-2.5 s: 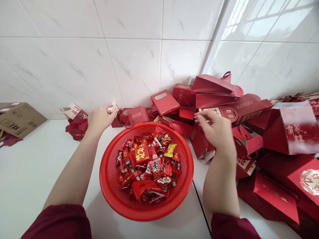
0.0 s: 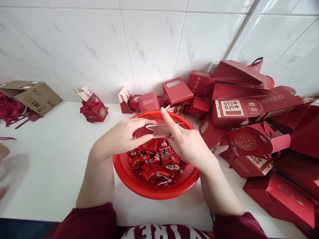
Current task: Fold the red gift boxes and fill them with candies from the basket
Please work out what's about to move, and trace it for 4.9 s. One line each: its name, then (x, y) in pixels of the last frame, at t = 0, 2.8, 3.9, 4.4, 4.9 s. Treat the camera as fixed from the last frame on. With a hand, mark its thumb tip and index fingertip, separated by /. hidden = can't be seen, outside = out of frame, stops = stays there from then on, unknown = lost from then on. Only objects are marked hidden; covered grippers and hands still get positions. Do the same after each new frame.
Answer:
red gift box with oval window: (154, 131) (157, 127) (149, 121) (144, 117) (149, 119)
dark red hexagonal gift box: hidden (269, 216) (281, 197) stops
yellow wrapped candy: (180, 138) (180, 138) (180, 138) (180, 138) (178, 132)
left hand: (153, 134)/(158, 125) (143, 125)/(149, 128) (136, 119)/(143, 113) (131, 114)/(138, 108) (135, 117)/(144, 111)
right hand: (174, 136)/(162, 113) (272, 197)/(294, 185) (194, 119)/(195, 113) (185, 139)/(177, 133) (182, 135)/(176, 133)

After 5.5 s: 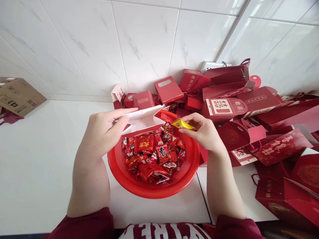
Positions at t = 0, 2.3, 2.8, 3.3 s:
red gift box with oval window: (143, 122) (125, 114) (126, 115) (153, 136)
dark red wrapped candy: hidden hidden (163, 121) (179, 126)
left hand: (124, 119)/(134, 113) (102, 112)/(105, 121) (104, 113)/(118, 115) (139, 130)/(151, 125)
right hand: (179, 131)/(182, 122) (162, 125)/(152, 122) (169, 121)/(160, 120) (190, 128)/(193, 126)

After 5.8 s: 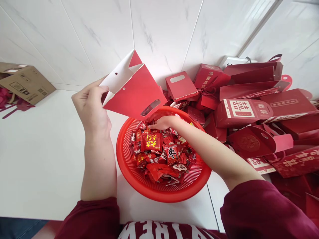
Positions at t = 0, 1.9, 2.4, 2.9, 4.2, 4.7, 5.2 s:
red gift box with oval window: (135, 92) (151, 105) (165, 127) (161, 127) (169, 134) (157, 105) (168, 119)
orange-red wrapped candy: hidden hidden (186, 135) (174, 125) hidden hidden hidden
left hand: (107, 90)/(112, 80) (131, 99)/(142, 87) (156, 120)/(167, 117) (157, 121)/(168, 118) (166, 121)/(166, 113) (150, 101)/(150, 98) (154, 105)/(152, 111)

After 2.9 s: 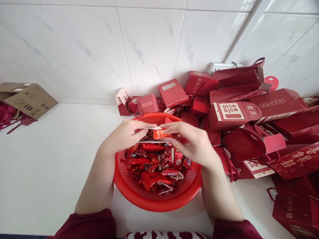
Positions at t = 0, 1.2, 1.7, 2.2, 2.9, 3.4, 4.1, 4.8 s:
red gift box with oval window: (152, 135) (158, 143) (146, 115) (157, 127) (154, 125) (141, 117) (147, 125) (147, 118)
large red snack packet with blue and white floral print: hidden hidden (151, 152) (151, 152) (151, 152) (151, 152) (163, 166) (185, 110)
left hand: (147, 130)/(158, 126) (154, 130)/(155, 122) (138, 112)/(139, 108) (143, 115)/(143, 120) (148, 129)/(152, 125) (134, 117)/(136, 118) (139, 118)/(139, 119) (132, 111)/(134, 112)
right hand: (171, 138)/(164, 136) (173, 130)/(171, 125) (174, 126)/(179, 106) (180, 124)/(175, 122) (165, 141)/(163, 147) (152, 150)/(144, 145) (165, 175)/(152, 158) (192, 103)/(185, 96)

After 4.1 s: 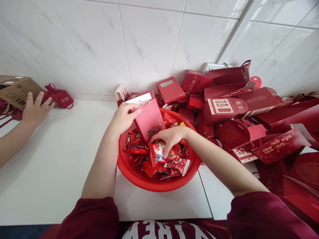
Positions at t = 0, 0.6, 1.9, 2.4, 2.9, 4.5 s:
red gift box with oval window: (148, 117) (148, 111) hidden (169, 134) (158, 141) (170, 141)
large red snack packet with blue and white floral print: (163, 153) (186, 97) (208, 88) (222, 85) (220, 87) hidden
left hand: (141, 110)/(141, 112) (134, 103)/(136, 105) unknown
right hand: (166, 161)/(152, 149) (191, 93)/(185, 89) (211, 87)/(210, 79) (223, 85)/(222, 77) (219, 85)/(222, 78) unknown

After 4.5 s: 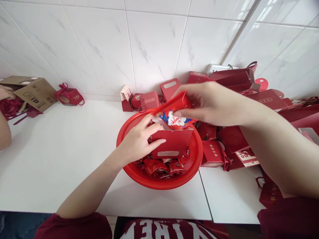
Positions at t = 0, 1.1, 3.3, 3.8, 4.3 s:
red gift box with oval window: (170, 140) (178, 141) (177, 130) (170, 134) (164, 133)
left hand: (163, 139)/(163, 134) (165, 156)/(163, 133) (159, 144)/(158, 109) (158, 150)/(161, 123) (151, 143)/(154, 122)

